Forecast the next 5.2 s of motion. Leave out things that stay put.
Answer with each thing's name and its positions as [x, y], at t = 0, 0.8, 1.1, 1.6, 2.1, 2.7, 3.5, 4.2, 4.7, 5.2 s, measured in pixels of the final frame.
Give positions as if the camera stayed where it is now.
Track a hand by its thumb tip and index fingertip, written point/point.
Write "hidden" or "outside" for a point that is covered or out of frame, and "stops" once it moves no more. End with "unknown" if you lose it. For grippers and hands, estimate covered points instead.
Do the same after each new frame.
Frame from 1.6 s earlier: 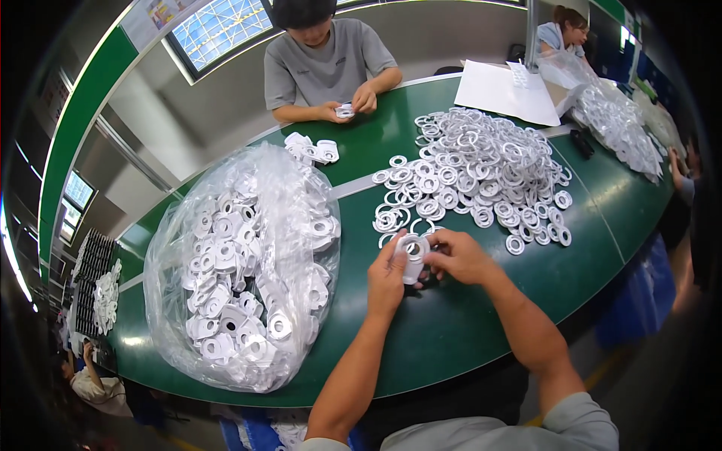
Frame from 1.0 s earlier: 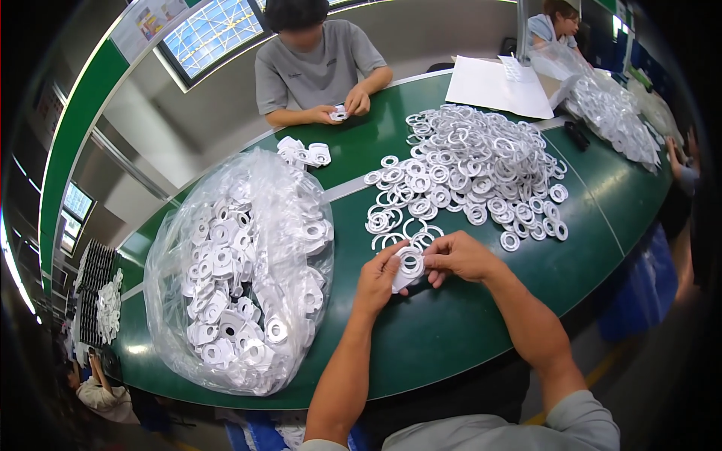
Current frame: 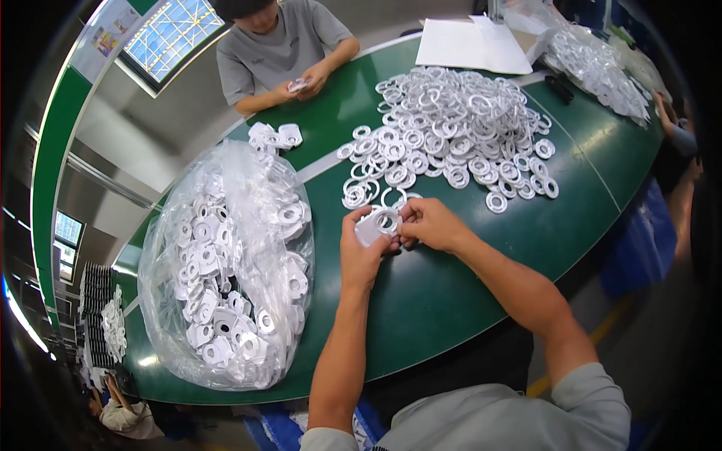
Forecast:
white plastic plate with round hole: [377, 225] [383, 234] [391, 243] [350, 363] hidden hidden hidden hidden hidden hidden
white plastic plate with round hole: hidden hidden hidden hidden hidden [315, 245] [394, 233] [371, 228] [372, 227] [379, 229]
flat white plastic ring: hidden hidden hidden hidden hidden hidden [392, 221] [368, 217] [368, 217] [375, 216]
white C-shaped clip ring: hidden hidden hidden hidden hidden hidden hidden [407, 207] [407, 204] [416, 193]
left hand: [390, 233]/[371, 210] [382, 231]/[377, 221] [391, 233]/[390, 231] [342, 353]/[344, 345] [225, 312]/[224, 297] [300, 257]/[290, 241] [396, 234]/[387, 217] [359, 220]/[366, 215] [359, 220]/[366, 216] [366, 221]/[372, 217]
right hand: [401, 227]/[400, 221] [398, 221]/[395, 206] [402, 230]/[407, 226] [425, 189]/[421, 196] [433, 180]/[429, 188] [467, 161]/[469, 159] [408, 230]/[401, 223] [414, 209]/[416, 203] [420, 178]/[421, 180] [410, 195]/[411, 203]

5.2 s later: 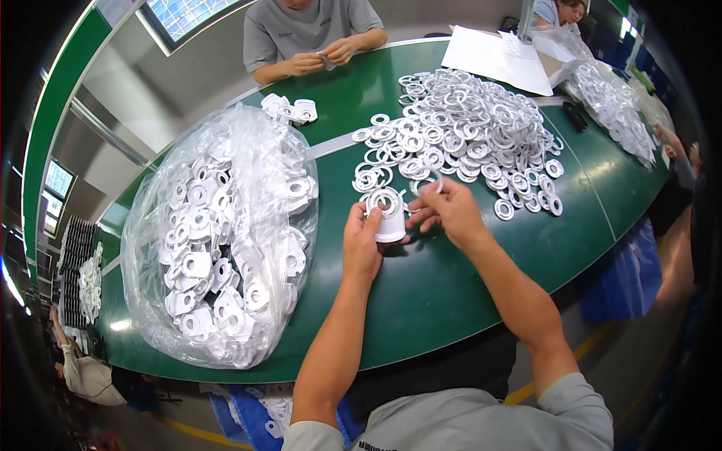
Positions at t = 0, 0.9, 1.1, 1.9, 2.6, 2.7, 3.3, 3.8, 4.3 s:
white plastic plate with round hole: [387, 216] [396, 224] [399, 221] [400, 224] [404, 227] [405, 227] [405, 218] [398, 231] [397, 225]
flat white plastic ring: [385, 203] [397, 209] [398, 209] [402, 212] [405, 215] [407, 214] [406, 211] [402, 224] [405, 222]
white C-shaped clip ring: [430, 186] [421, 221] [422, 192] [407, 210] [408, 214] [409, 213] [407, 210] [404, 224] [407, 222]
left hand: [375, 206]/[381, 203] [389, 212]/[396, 208] [384, 206]/[396, 205] [382, 205]/[400, 204] [397, 215]/[406, 208] [396, 216]/[405, 207] [395, 219]/[396, 193] [387, 218]/[397, 205] [400, 228]/[396, 208]
right hand: [424, 187]/[423, 195] [427, 203]/[429, 208] [438, 188]/[436, 190] [421, 207]/[422, 209] [417, 211]/[422, 206] [415, 217]/[420, 207] [407, 226]/[419, 210] [417, 222]/[415, 227] [417, 227]/[417, 224]

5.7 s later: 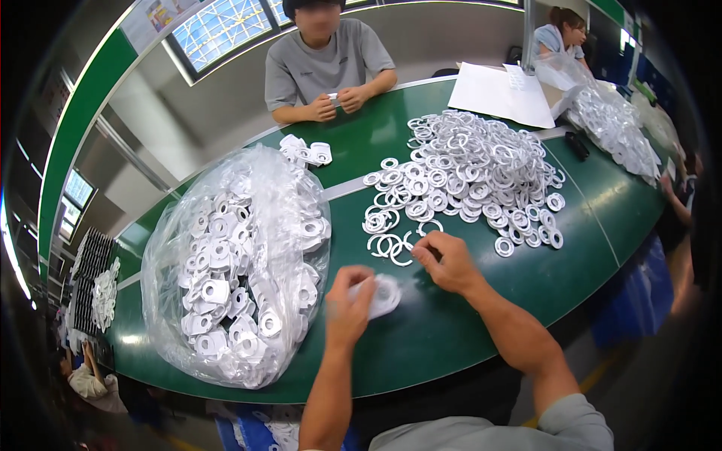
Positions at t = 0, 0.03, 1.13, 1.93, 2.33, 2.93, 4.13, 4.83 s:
white plastic plate with round hole: [378, 295] [365, 313] hidden hidden hidden hidden hidden hidden
white plastic plate with round hole: hidden hidden [181, 275] [396, 268] [406, 286] [395, 279] [388, 242] [406, 249]
flat white plastic ring: [386, 293] [374, 310] hidden hidden hidden hidden hidden hidden
flat white plastic ring: hidden hidden hidden [474, 216] [476, 226] [474, 224] [436, 208] [407, 238]
left hand: [371, 283]/[370, 282] [360, 299]/[359, 297] [186, 278]/[184, 262] [369, 258]/[386, 268] [383, 277]/[397, 279] [369, 271]/[380, 275] [391, 245]/[386, 230] [405, 245]/[404, 229]
right hand: [413, 252]/[417, 254] [419, 249]/[422, 251] [472, 198]/[474, 207] [471, 227]/[477, 215] [474, 241]/[481, 222] [471, 235]/[477, 224] [447, 202]/[449, 209] [420, 233]/[426, 230]

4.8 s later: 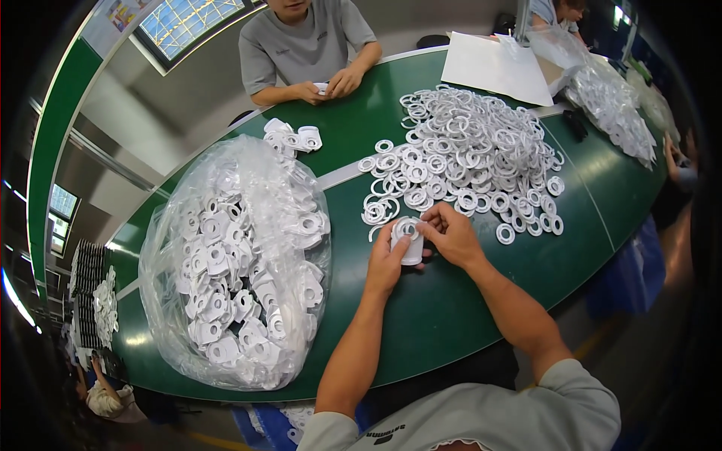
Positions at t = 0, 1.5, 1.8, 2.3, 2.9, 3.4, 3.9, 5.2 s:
white plastic plate with round hole: [407, 241] [405, 241] [411, 238] [415, 241] [419, 245] [422, 240] [415, 245] [394, 236]
flat white plastic ring: [407, 230] [405, 230] [411, 228] [415, 229] [420, 233] [423, 233] [420, 238] [405, 232]
white C-shaped clip ring: hidden [428, 231] [425, 221] [419, 230] [422, 233] [424, 232] [422, 238] [407, 232]
left hand: [406, 237]/[404, 220] [402, 236]/[405, 222] [395, 228]/[407, 218] [394, 228]/[411, 220] [411, 238]/[420, 225] [415, 242]/[419, 223] [410, 236]/[412, 220] [402, 240]/[392, 224]
right hand: [420, 225]/[426, 220] [435, 221]/[434, 223] [439, 216]/[437, 214] [431, 225]/[433, 228] [428, 232]/[434, 228] [422, 248]/[435, 233] [430, 240]/[427, 239] [420, 236]/[410, 219]

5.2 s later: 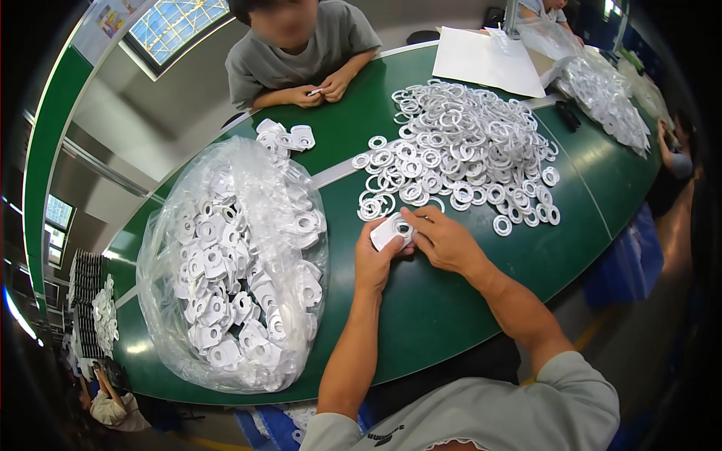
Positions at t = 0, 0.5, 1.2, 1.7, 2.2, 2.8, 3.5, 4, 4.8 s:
white plastic plate with round hole: [393, 231] [405, 243] [392, 247] [406, 248] stops
flat white plastic ring: [403, 227] [415, 242] stops
left hand: [401, 235]/[390, 219] [409, 239]/[409, 232] [391, 232]/[393, 227] [409, 238]/[410, 234] stops
right hand: [419, 230]/[407, 213] [419, 230]/[425, 231] [405, 238]/[404, 228] [416, 236]/[429, 238] stops

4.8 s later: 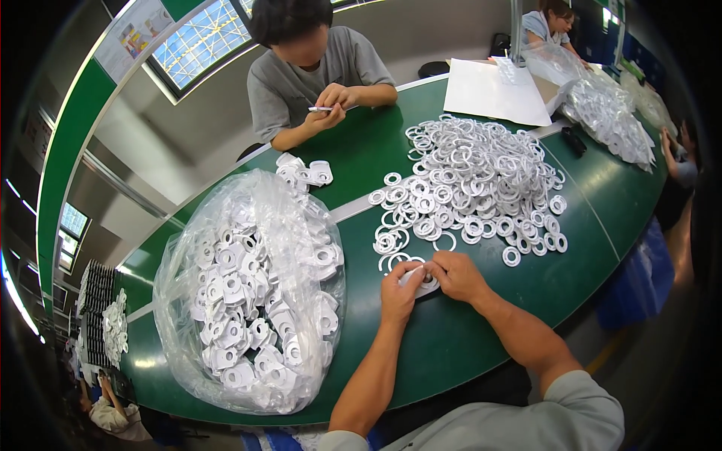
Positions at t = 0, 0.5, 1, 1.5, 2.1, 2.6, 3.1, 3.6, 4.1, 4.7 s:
white plastic plate with round hole: [420, 278] [383, 358] hidden hidden hidden hidden hidden hidden hidden hidden
white plastic plate with round hole: hidden hidden hidden [258, 339] [413, 297] [420, 269] [414, 279] [418, 286] [409, 285] [395, 278]
flat white plastic ring: [428, 278] [388, 352] hidden hidden hidden hidden hidden hidden hidden hidden
flat white plastic ring: [511, 256] [511, 256] [511, 256] [511, 256] [511, 256] [495, 248] [420, 255] [417, 277] [411, 277] [394, 266]
left hand: [420, 270]/[423, 267] [371, 354]/[369, 351] [237, 400]/[224, 394] [249, 333]/[233, 326] [390, 287]/[392, 288] [424, 274]/[419, 259] [422, 290]/[401, 253] [426, 288]/[407, 268] [399, 276]/[403, 270] [385, 273]/[388, 266]
right hand: [425, 266]/[434, 272] [404, 312]/[416, 312] [414, 275]/[424, 286] [411, 277]/[422, 287] [499, 215]/[494, 229] [501, 259]/[503, 249] [431, 267]/[431, 257] [428, 273]/[429, 269] [426, 283]/[421, 278] [447, 242]/[447, 237]

